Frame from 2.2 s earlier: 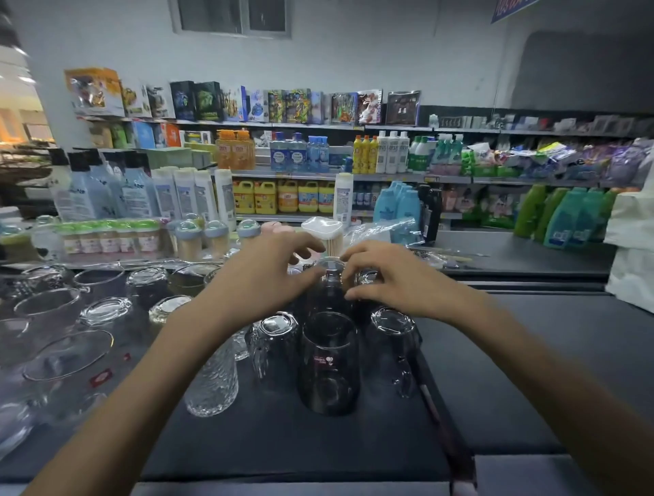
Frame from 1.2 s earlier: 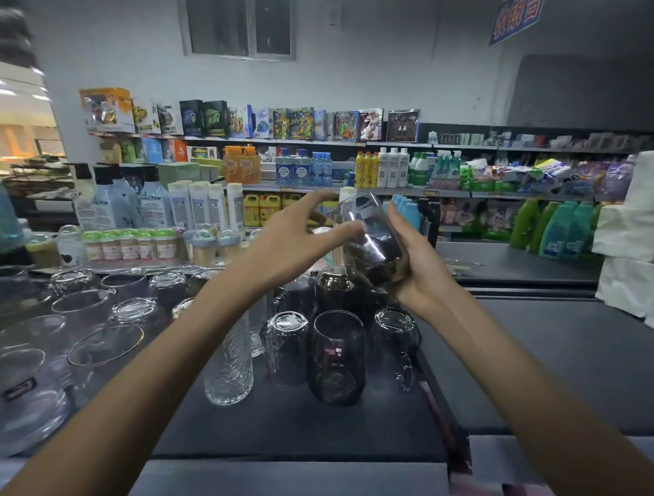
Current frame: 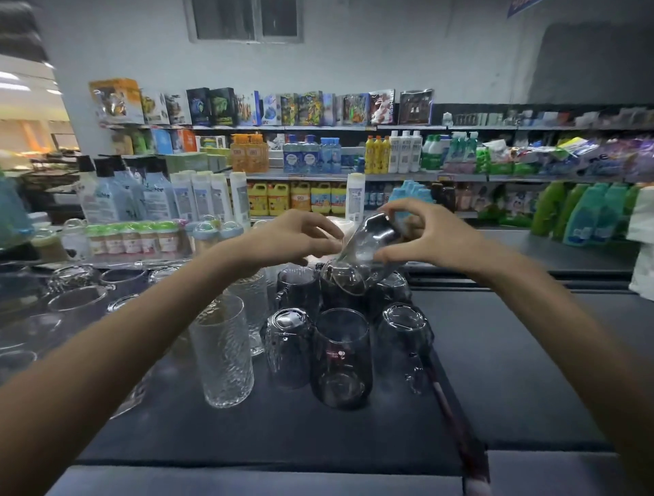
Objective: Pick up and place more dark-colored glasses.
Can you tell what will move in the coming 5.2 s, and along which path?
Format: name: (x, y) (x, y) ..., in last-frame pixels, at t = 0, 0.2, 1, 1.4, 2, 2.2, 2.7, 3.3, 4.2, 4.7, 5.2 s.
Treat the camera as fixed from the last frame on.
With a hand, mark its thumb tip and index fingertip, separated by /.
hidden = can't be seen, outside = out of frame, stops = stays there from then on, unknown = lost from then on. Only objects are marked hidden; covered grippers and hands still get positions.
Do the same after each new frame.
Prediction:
smoky rounded glass: (365, 252) (358, 266) (338, 301) stops
smoky rounded glass with red logo: (341, 358) (341, 358) (341, 358) (341, 358) (341, 349) (342, 352) (350, 365) (363, 354) (349, 354) (345, 359) (347, 362)
left hand: (340, 243)/(343, 238) (327, 241)/(333, 239) (333, 270)/(333, 247) (316, 230)/(316, 213) (295, 279)/(298, 253) (286, 304)/(289, 278) (330, 420)/(332, 313) (356, 422)/(334, 361) (367, 388)/(331, 347) (347, 367)/(323, 316) (339, 374)/(324, 315)
right hand: (373, 258)/(376, 215) (357, 281)/(358, 235) (346, 324)/(338, 271) (353, 321)/(344, 268) (310, 387)/(361, 345) (315, 400)/(363, 353) (372, 430)/(359, 319) (367, 391)/(373, 303) (344, 376)/(349, 303) (346, 364)/(352, 318) (341, 367)/(349, 320)

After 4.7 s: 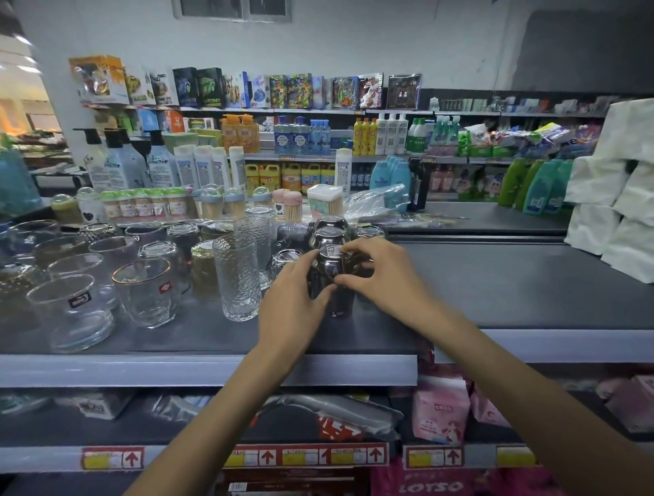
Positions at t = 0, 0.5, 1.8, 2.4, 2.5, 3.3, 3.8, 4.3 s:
right hand: (334, 281)/(338, 249) (330, 283)/(336, 250) (343, 268)/(341, 243) (340, 235)/(336, 251) (341, 236)/(339, 253) (344, 237)/(338, 246) (350, 245)/(339, 233) (362, 278)/(345, 255)

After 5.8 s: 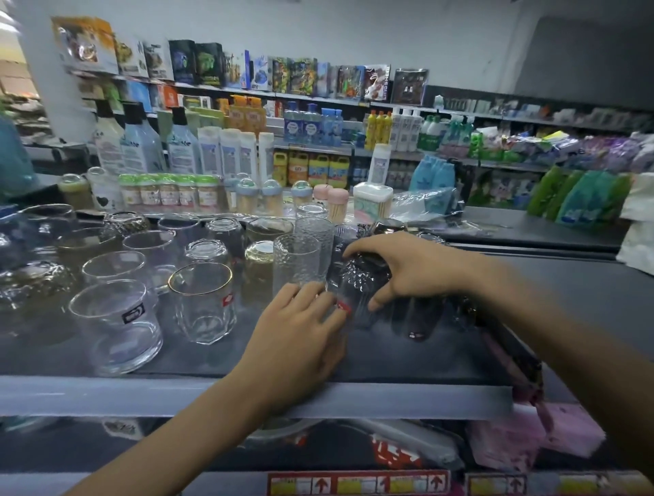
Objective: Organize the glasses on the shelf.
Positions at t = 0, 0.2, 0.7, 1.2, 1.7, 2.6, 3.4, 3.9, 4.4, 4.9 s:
dark ribbed glass mug with red sticker: (360, 282) (375, 258) (418, 196) (439, 183) (445, 176) (450, 174) (485, 186) (538, 261) (565, 291) (578, 288)
dark ribbed glass mug: (346, 238) (346, 238) (346, 238) (346, 238) (346, 238) (346, 238) (360, 243) (372, 277) (374, 282) (388, 281)
left hand: (342, 329)/(335, 316) (327, 279)/(321, 271) (339, 244)/(333, 229) (331, 233)/(321, 220) (466, 162)/(420, 144) (381, 172)/(367, 201) (355, 252)/(354, 249) (376, 284)/(361, 302) (384, 286)/(385, 317) (390, 299)/(390, 343)
right hand: (369, 309)/(343, 252) (383, 282)/(362, 217) (440, 195)/(429, 183) (453, 181)/(423, 182) (478, 141)/(425, 169) (424, 198)/(442, 171) (477, 184)/(473, 185) (518, 271)/(537, 254) (541, 308)/(591, 276) (496, 357)/(518, 316)

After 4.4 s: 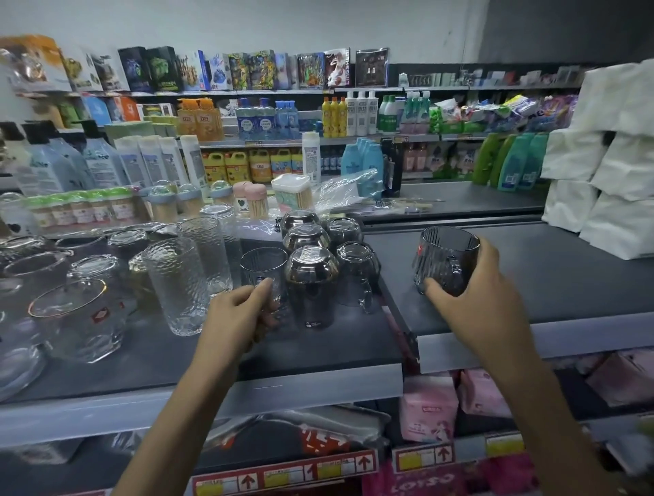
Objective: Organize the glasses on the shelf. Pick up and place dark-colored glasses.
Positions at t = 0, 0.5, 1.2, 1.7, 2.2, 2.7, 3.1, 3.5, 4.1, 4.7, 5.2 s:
dark ribbed glass mug with red sticker: (446, 261) (415, 260) (415, 260) (415, 260) (415, 260) (415, 260) (415, 260) (415, 260) (415, 260) (415, 260) (457, 255)
dark ribbed glass mug: (264, 276) (228, 277) (247, 263) (248, 204) (254, 216) (263, 247) (265, 249) (263, 250) (259, 248) stops
left hand: (269, 280)/(273, 311) (212, 297)/(226, 341) (215, 302)/(202, 276) (221, 221)/(247, 221) (263, 309)/(268, 306) (275, 329)/(264, 337) (275, 329)/(260, 342) (273, 330)/(262, 343) (270, 330)/(264, 340) (301, 316)/(303, 298) (479, 259)/(443, 212)
right hand: (424, 281)/(471, 242) (332, 340)/(348, 296) (229, 289)/(267, 231) (226, 242)/(224, 163) (239, 222)/(253, 186) (245, 262)/(256, 230) (245, 255)/(258, 228) (260, 251)/(252, 221) (253, 256)/(250, 219) (297, 248)/(294, 212) (463, 284)/(482, 250)

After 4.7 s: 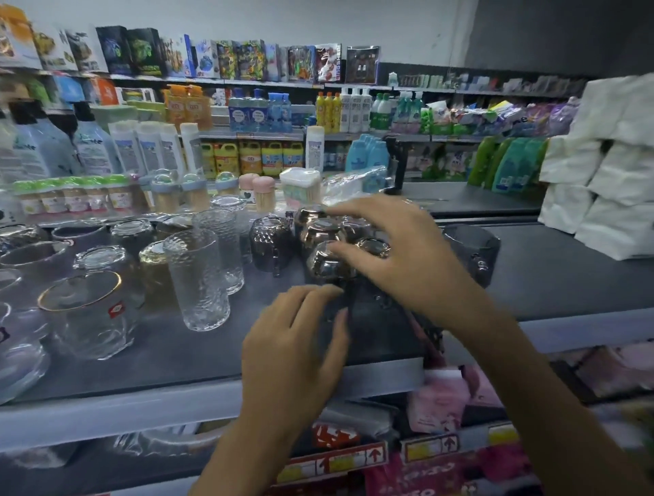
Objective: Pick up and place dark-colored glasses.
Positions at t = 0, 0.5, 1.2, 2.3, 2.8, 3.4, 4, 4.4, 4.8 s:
dark ribbed glass mug with red sticker: (471, 256) (491, 252) (418, 207) (267, 278) (272, 270) (271, 270) (271, 271) (279, 270) (279, 269)
left hand: (338, 311)/(337, 293) (502, 256)/(465, 210) (386, 214)/(400, 211) (281, 309)/(263, 297) (291, 295)/(281, 311) (286, 298)/(282, 316) (288, 298)/(281, 315) (298, 296)/(286, 317) (292, 303)/(288, 301)
right hand: (333, 242)/(330, 206) (483, 281)/(499, 248) (398, 250)/(432, 158) (286, 291)/(254, 246) (281, 222)/(257, 204) (272, 240)/(252, 216) (281, 225)/(263, 198) (313, 204)/(294, 199) (340, 226)/(330, 209)

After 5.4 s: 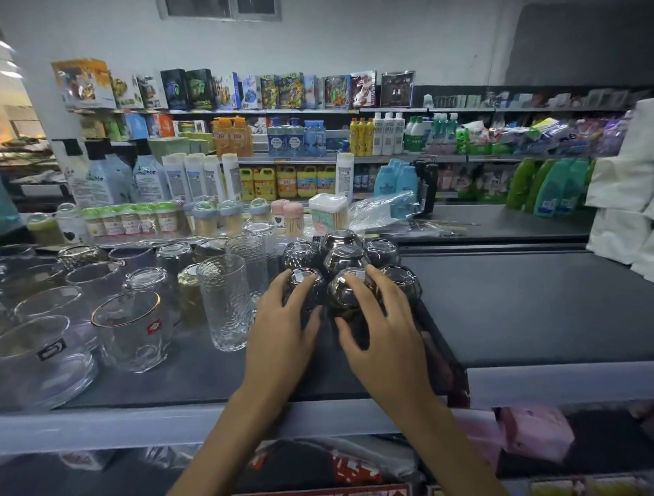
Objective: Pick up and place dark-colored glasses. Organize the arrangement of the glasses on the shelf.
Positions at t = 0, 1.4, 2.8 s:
dark ribbed glass mug with red sticker: (304, 294) (306, 317) hidden
tall clear textured glass: (226, 303) (226, 303) (250, 310)
left hand: (316, 309)/(309, 276) (318, 256)/(319, 264) (190, 275)/(202, 301)
right hand: (343, 319)/(351, 276) (352, 251)/(341, 255) (239, 332)/(267, 303)

